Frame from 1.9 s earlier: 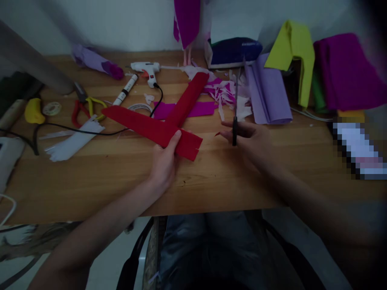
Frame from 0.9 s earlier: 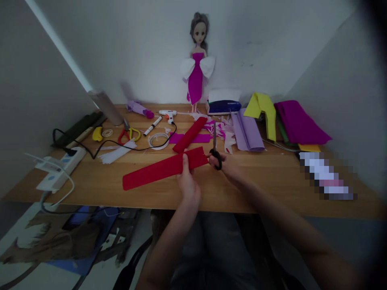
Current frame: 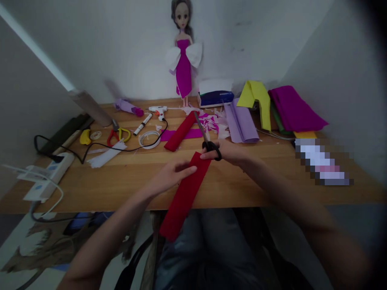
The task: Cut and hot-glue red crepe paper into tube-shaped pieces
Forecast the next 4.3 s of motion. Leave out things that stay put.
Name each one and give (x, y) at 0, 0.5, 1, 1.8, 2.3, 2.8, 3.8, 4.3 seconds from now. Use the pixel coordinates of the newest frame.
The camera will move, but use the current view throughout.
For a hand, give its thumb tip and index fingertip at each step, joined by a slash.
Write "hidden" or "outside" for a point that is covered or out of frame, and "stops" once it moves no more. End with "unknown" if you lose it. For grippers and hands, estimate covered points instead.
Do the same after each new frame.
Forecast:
black-handled scissors: (207, 142) (217, 138) (213, 144) (212, 154) (213, 164) (215, 174) (217, 179) hidden
red crepe paper sheet: (186, 193) (170, 184) (173, 184) (173, 198) (167, 189) (165, 185) (164, 193) (166, 195)
left hand: (196, 170)/(198, 167) (194, 162)/(191, 165) (192, 164)/(193, 157) (194, 167)/(194, 161) (190, 167)/(188, 171) (191, 166)/(187, 163) (193, 173)/(192, 155) (193, 171)/(191, 155)
right hand: (201, 160)/(203, 156) (218, 145)/(218, 157) (203, 157)/(200, 157) (203, 168)/(211, 170) unknown

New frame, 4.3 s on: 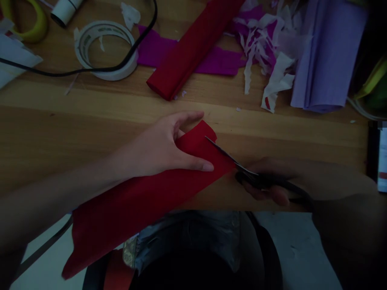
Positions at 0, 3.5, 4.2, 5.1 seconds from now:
black-handled scissors: hidden (242, 163) (241, 164) (268, 174)
red crepe paper sheet: (148, 201) (157, 202) (154, 203) (126, 199)
left hand: (213, 165)/(205, 115) (219, 152)/(203, 110) (217, 151)/(205, 112) (206, 184)/(207, 163)

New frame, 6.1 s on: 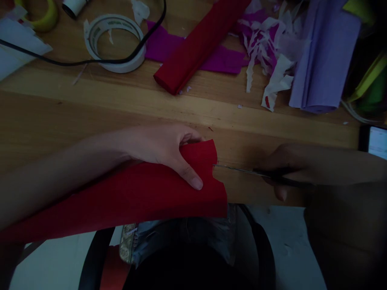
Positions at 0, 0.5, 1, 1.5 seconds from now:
black-handled scissors: (261, 172) (261, 174) (264, 180) (273, 140)
red crepe paper sheet: (127, 197) (128, 207) (127, 212) (147, 188)
left hand: (202, 186)/(213, 163) (203, 191)/(214, 164) (197, 190)/(215, 164) (204, 160)/(208, 139)
right hand: (265, 188)/(282, 197) (269, 186)/(272, 199) (271, 193)/(285, 203) (271, 164)/(277, 163)

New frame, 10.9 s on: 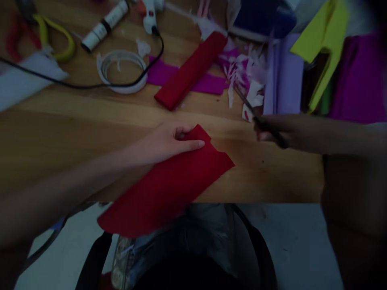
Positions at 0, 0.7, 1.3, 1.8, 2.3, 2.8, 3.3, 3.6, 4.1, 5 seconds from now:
red crepe paper sheet: (169, 185) (195, 184) (206, 188) (204, 190) (203, 193) (204, 190) (200, 193) (201, 194) (203, 193) (189, 195)
left hand: (209, 144)/(204, 150) (201, 124)/(197, 128) (206, 128)/(202, 131) (203, 127)/(200, 129) (204, 130)/(201, 132) (206, 129)/(200, 130) (205, 132)/(196, 134) (207, 133)/(200, 134) (207, 134)/(199, 133) (207, 137)/(193, 127)

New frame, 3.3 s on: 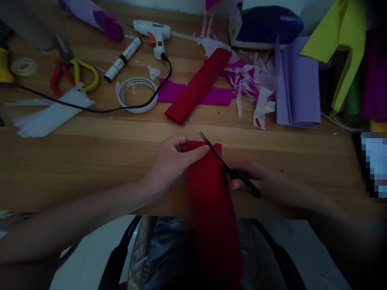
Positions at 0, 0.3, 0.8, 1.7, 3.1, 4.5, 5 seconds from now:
black-handled scissors: (229, 168) (230, 168) (230, 167) (231, 168) (231, 170) (282, 117) (260, 122)
red crepe paper sheet: (214, 211) (215, 212) (217, 211) (202, 213) (200, 215) (225, 202) (200, 208)
left hand: (215, 146)/(207, 148) (217, 148)/(210, 147) (218, 148)/(209, 148) (217, 152)/(203, 141) (218, 152)/(200, 142) (213, 143)/(200, 133) (204, 141)/(205, 130)
right hand: (222, 182)/(227, 191) (225, 184)/(230, 191) (225, 182)/(235, 192) (227, 185)/(230, 191) (227, 187)/(235, 195) (264, 123)/(274, 132) (266, 127)/(270, 123)

